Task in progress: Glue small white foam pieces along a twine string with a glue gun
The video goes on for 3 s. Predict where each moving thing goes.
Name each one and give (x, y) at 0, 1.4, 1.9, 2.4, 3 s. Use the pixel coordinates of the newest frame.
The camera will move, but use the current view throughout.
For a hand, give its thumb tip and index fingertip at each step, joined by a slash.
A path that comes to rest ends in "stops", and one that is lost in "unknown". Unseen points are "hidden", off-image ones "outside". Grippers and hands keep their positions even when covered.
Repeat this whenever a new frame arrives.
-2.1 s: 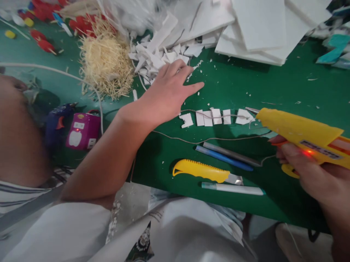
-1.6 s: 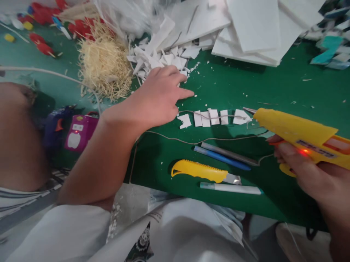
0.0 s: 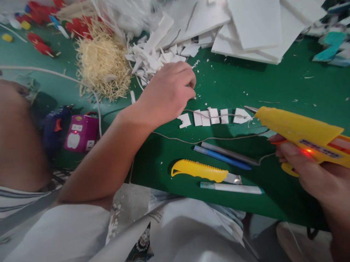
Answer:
yellow hot glue gun: (303, 134) (300, 135) (302, 135) (304, 135) (346, 131)
thin twine string: (219, 116) (220, 116) (221, 117) (225, 117) (245, 116)
pointed white foam piece: (242, 116) (242, 116) (240, 116) (240, 116) (249, 117)
left hand: (192, 92)/(189, 105) (206, 121)/(219, 102) (200, 120)/(216, 100) (214, 122)/(230, 99) (238, 121)/(257, 98)

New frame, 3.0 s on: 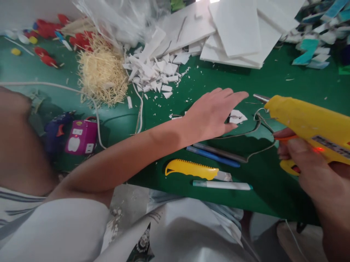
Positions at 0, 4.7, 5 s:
yellow hot glue gun: (313, 127) (274, 135) (271, 136)
thin twine string: (233, 116) (210, 117) (211, 117)
left hand: (226, 121)/(242, 100) (188, 124)/(198, 103) (191, 122)/(202, 104)
right hand: (287, 139)/(277, 138) (257, 145)/(262, 134) (254, 147)/(257, 135)

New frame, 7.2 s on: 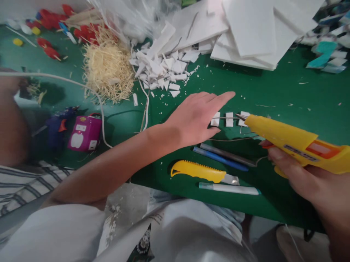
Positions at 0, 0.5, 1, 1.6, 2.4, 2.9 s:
yellow hot glue gun: (289, 140) hidden hidden hidden (265, 137) (265, 137)
left hand: (214, 126)/(235, 99) (208, 123)/(225, 102) (203, 116)/(207, 116) (205, 115)/(206, 121) stops

